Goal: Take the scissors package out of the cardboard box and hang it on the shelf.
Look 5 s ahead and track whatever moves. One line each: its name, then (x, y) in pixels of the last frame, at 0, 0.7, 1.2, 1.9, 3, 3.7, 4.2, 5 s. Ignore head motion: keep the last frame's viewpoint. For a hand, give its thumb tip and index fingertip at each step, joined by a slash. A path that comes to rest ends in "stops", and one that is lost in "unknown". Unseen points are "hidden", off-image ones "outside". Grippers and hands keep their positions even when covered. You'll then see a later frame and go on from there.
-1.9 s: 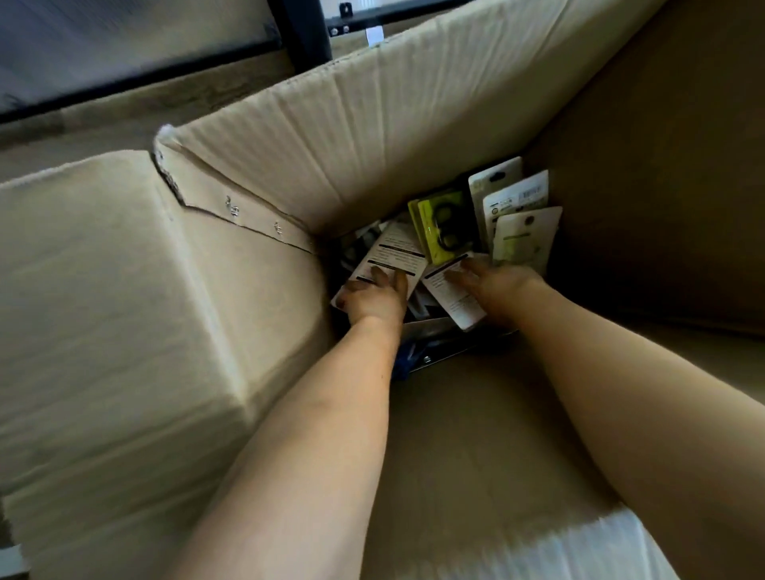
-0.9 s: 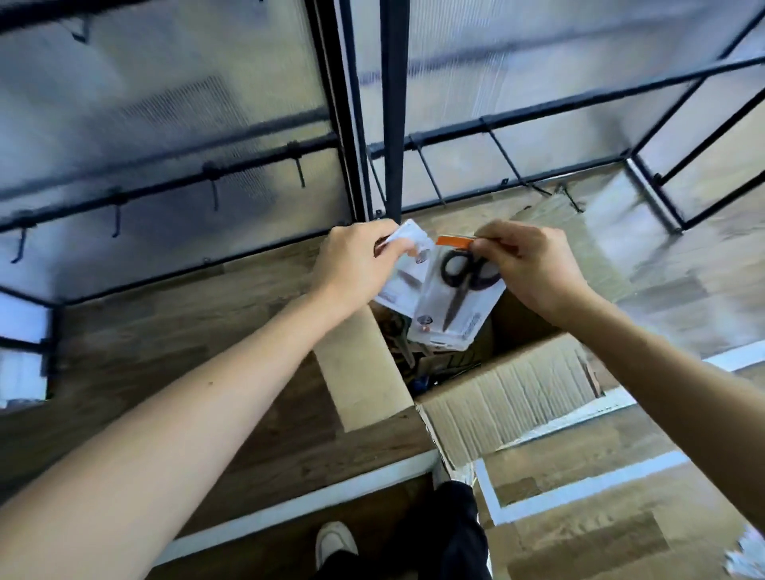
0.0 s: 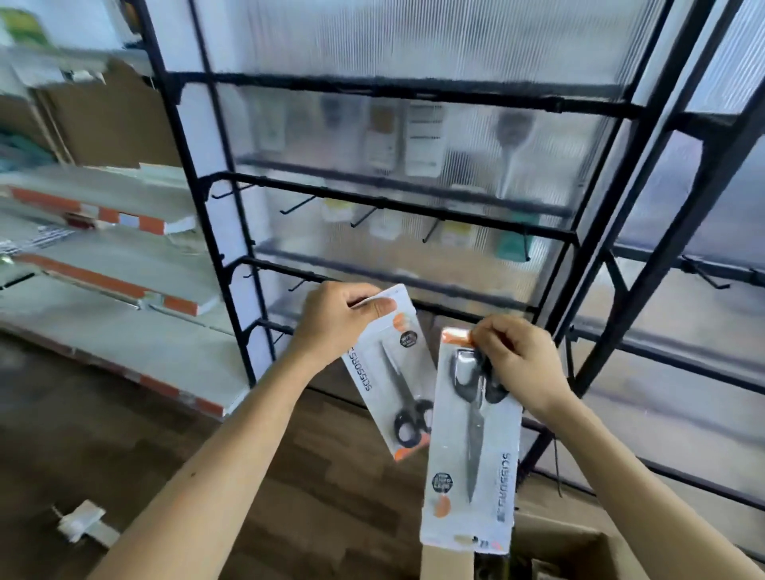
white and orange scissors package: (391, 371) (167, 288) (212, 189) (204, 117) (142, 91) (139, 99) (148, 111) (192, 98)
white and orange scissors package: (473, 440) (236, 321) (248, 230) (229, 153) (174, 129) (173, 140) (191, 163) (221, 166)
left hand: (391, 300)/(393, 303) (197, 235)/(199, 235) (236, 156)/(228, 147) (216, 111)/(211, 124) (167, 84)/(151, 100) (159, 95)/(160, 111) (174, 99)/(162, 110) (206, 112)/(203, 105)
right hand: (475, 326)/(473, 345) (235, 261)/(239, 263) (249, 184)/(245, 185) (242, 121)/(238, 125) (194, 90)/(187, 86) (196, 106)/(182, 96) (204, 110)/(206, 111) (237, 124)/(237, 126)

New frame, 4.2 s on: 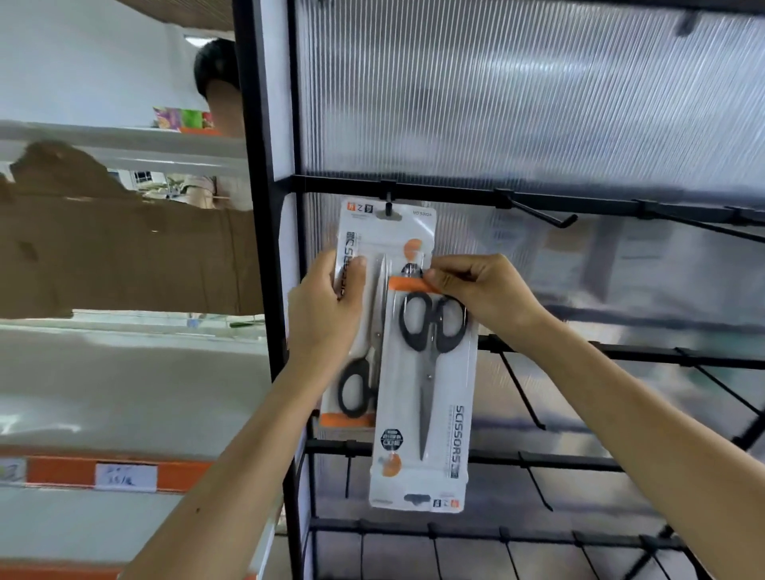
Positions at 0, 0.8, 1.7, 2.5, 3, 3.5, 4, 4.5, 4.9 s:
white and orange scissors package: (374, 311) (386, 245) (396, 207) (396, 207) (396, 207) (396, 207) (396, 207) (396, 207) hidden
white and orange scissors package: (426, 393) (449, 376) (395, 317) (390, 296) (390, 305) (389, 303) (401, 290) (400, 331) (390, 281)
left hand: (358, 254)/(347, 285) (373, 260)/(341, 240) (411, 339)/(420, 336) (347, 295)/(361, 315) (347, 303)/(360, 327) (356, 292)/(349, 328) (366, 297)/(364, 322) (346, 312)/(346, 350) (359, 276)/(351, 311)
right hand: (424, 270)/(413, 268) (464, 284)/(453, 285) (472, 374)/(473, 360) (415, 341)/(412, 337) (408, 348)/(405, 343) (404, 327)/(401, 335) (431, 348)/(422, 325) (427, 365)/(427, 291) (407, 311)/(401, 297)

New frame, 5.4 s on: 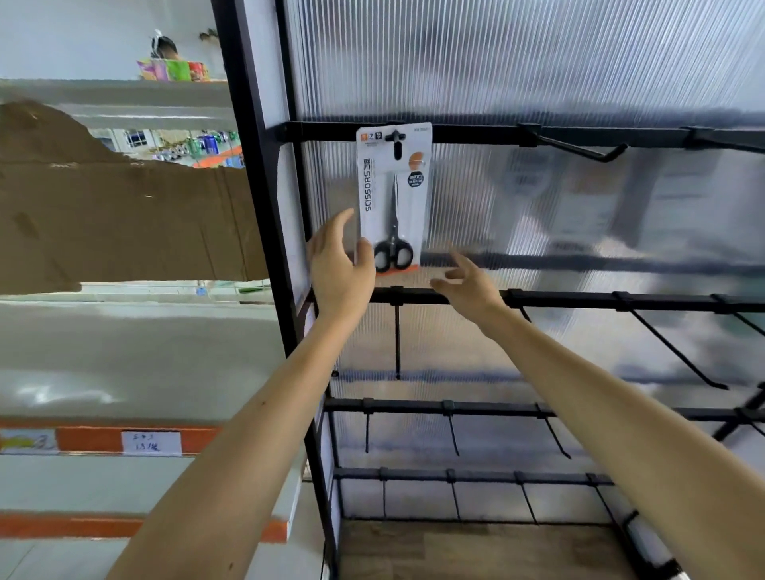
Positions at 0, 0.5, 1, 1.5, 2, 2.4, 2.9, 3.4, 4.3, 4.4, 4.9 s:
left hand: (361, 235)/(351, 210) (611, 361)/(621, 342) outside outside outside outside outside outside outside outside outside
right hand: (431, 274)/(452, 247) (653, 400)/(641, 375) outside outside outside outside outside outside outside outside outside

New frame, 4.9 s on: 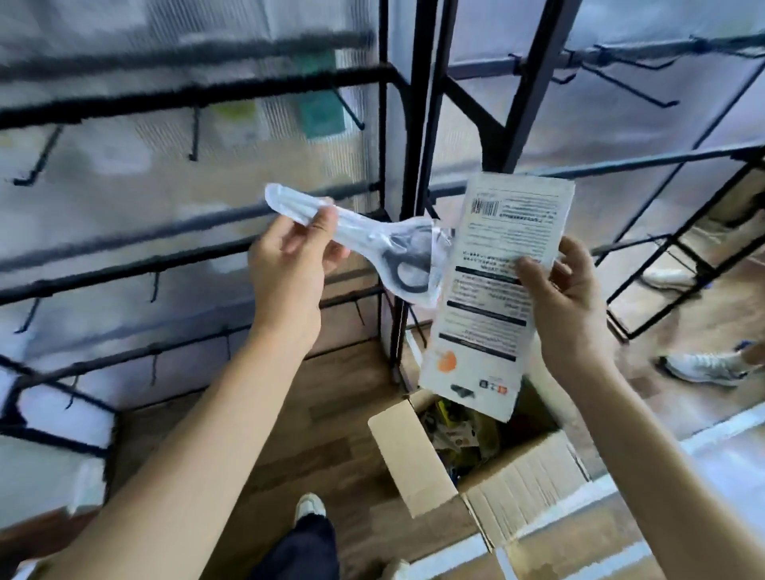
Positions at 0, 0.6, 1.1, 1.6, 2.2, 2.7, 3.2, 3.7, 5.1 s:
blue and white Deli scissors package: (377, 243) outside outside outside outside outside outside outside outside
white and orange scissors package: (495, 294) (60, 276) outside outside outside outside outside outside outside
left hand: (331, 206)/(334, 203) outside outside outside outside outside outside outside outside
right hand: (520, 255)/(532, 235) (103, 207)/(42, 207) outside outside outside outside outside outside outside

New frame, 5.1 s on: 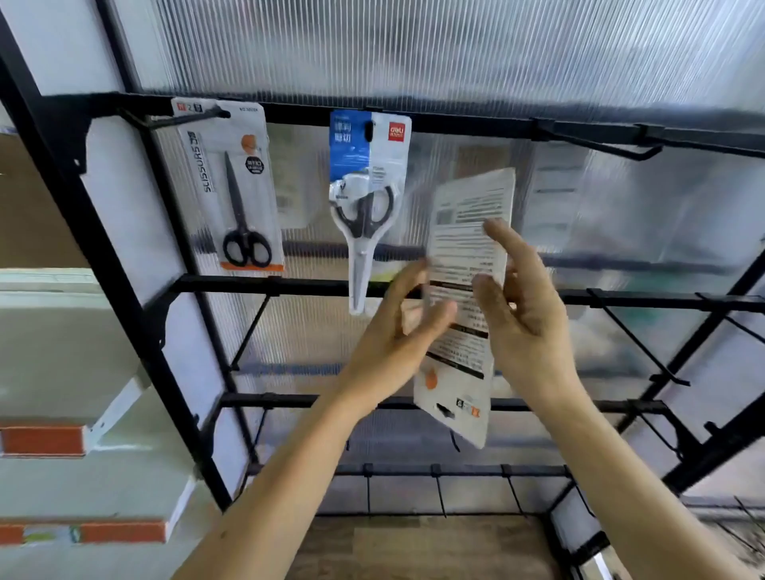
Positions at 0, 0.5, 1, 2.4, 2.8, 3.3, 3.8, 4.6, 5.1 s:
white and orange scissors package: (464, 305) (435, 344) (419, 296) (162, 256) (245, 192) (230, 194) stops
left hand: (469, 298)/(453, 252) (427, 346)/(442, 326) (372, 295)/(381, 288) (112, 230)/(79, 278) (196, 190)/(200, 183) (361, 285)/(373, 281) (752, 491)/(758, 489) outside outside
right hand: (479, 275)/(479, 221) (495, 303)/(453, 306) (433, 294)/(420, 287) (169, 241)/(195, 278) (261, 199)/(276, 216) (376, 329)/(367, 329) outside/(754, 546) outside outside

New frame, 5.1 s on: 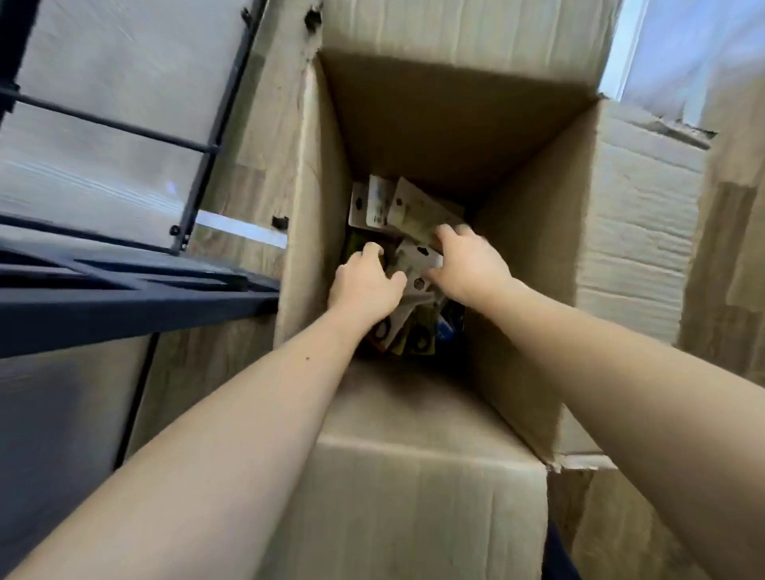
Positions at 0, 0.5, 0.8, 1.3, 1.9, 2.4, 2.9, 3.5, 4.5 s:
green scissors package: (422, 215) (413, 212) (430, 205) (448, 210) hidden hidden hidden hidden hidden
left hand: (400, 269)/(380, 248) (376, 214)/(362, 218) (378, 215)/(375, 215) (363, 185)/(364, 167) unknown
right hand: (424, 267)/(432, 224) (401, 237)/(415, 192) (435, 241)/(437, 224) (470, 214)/(464, 231) unknown

